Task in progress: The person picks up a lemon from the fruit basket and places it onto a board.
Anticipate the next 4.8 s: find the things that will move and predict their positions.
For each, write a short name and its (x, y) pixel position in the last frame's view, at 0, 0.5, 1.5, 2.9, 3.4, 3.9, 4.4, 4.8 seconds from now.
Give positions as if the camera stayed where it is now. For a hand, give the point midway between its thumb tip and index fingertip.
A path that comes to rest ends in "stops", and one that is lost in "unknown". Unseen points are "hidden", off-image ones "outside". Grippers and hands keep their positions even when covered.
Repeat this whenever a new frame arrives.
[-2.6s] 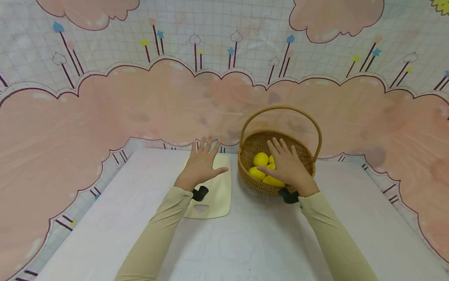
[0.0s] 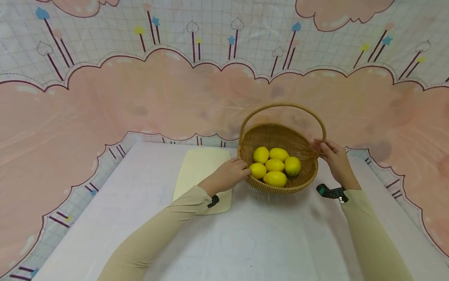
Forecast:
left hand: (243, 174) (238, 176) (274, 154) (288, 166) (285, 166) (283, 168) (288, 169) (284, 174)

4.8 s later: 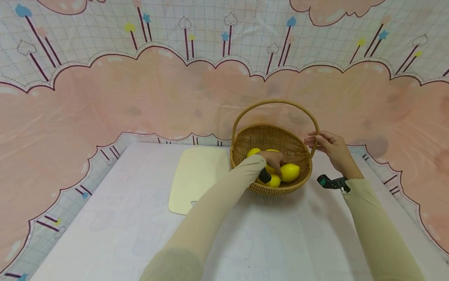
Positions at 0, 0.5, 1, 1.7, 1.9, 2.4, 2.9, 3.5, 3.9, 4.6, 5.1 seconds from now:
yellow lemon: (289, 173) (292, 171) (294, 170) (294, 168) (293, 167) (293, 158) (286, 149) (265, 150) (240, 149) (213, 140) (211, 146)
left hand: (281, 172) (283, 172) (285, 170) (287, 167) (286, 167) (286, 157) (280, 150) (260, 151) (235, 149) (209, 141) (207, 146)
right hand: (305, 135) (304, 135) (305, 135) (305, 135) (305, 135) (306, 137) (308, 140) (308, 142) stops

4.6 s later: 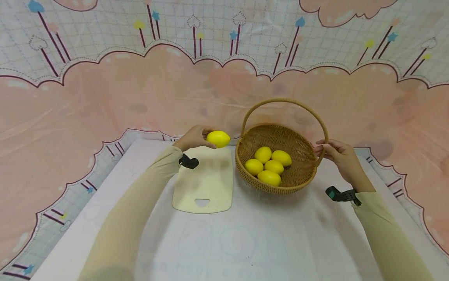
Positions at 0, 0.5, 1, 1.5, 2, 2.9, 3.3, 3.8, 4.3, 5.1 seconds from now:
yellow lemon: (218, 139) (216, 145) (219, 149) stops
left hand: (214, 140) (211, 145) (213, 150) (213, 150) (212, 151) (212, 151) (213, 151) (211, 150) (208, 143) (227, 142)

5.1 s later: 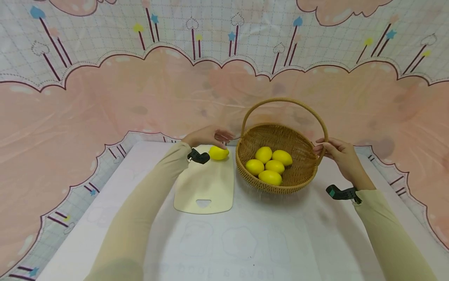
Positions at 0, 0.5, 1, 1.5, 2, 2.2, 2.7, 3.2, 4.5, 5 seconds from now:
yellow lemon: (270, 178) (270, 178) (270, 178) (270, 178) (270, 178) (270, 178) (272, 177) (274, 178) (278, 175) (281, 176)
left hand: (227, 142) (257, 146) (275, 158) (275, 169) (268, 172) (268, 174) (269, 177) (270, 178) (276, 173) (280, 175)

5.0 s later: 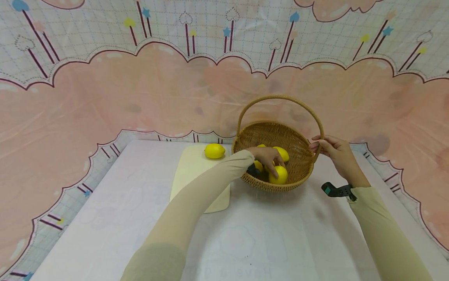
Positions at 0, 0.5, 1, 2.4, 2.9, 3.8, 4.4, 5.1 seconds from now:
yellow lemon: (278, 175) (274, 176) (277, 177) (277, 178) (277, 178) (277, 176) (280, 165) (265, 149)
left hand: (277, 174) (270, 174) (271, 175) (270, 178) (272, 176) (266, 175) (270, 166) (260, 149)

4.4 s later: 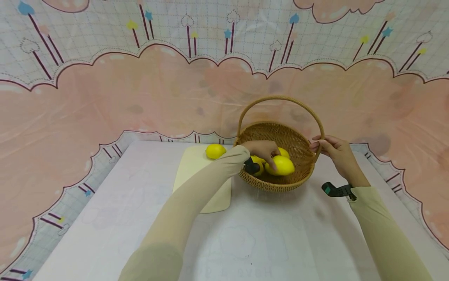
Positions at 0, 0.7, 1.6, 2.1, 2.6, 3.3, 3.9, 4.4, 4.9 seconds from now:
yellow lemon: (281, 165) (266, 149) (225, 139) (215, 149) (214, 162) stops
left hand: (270, 166) (261, 149) (219, 141) (209, 150) (209, 163) stops

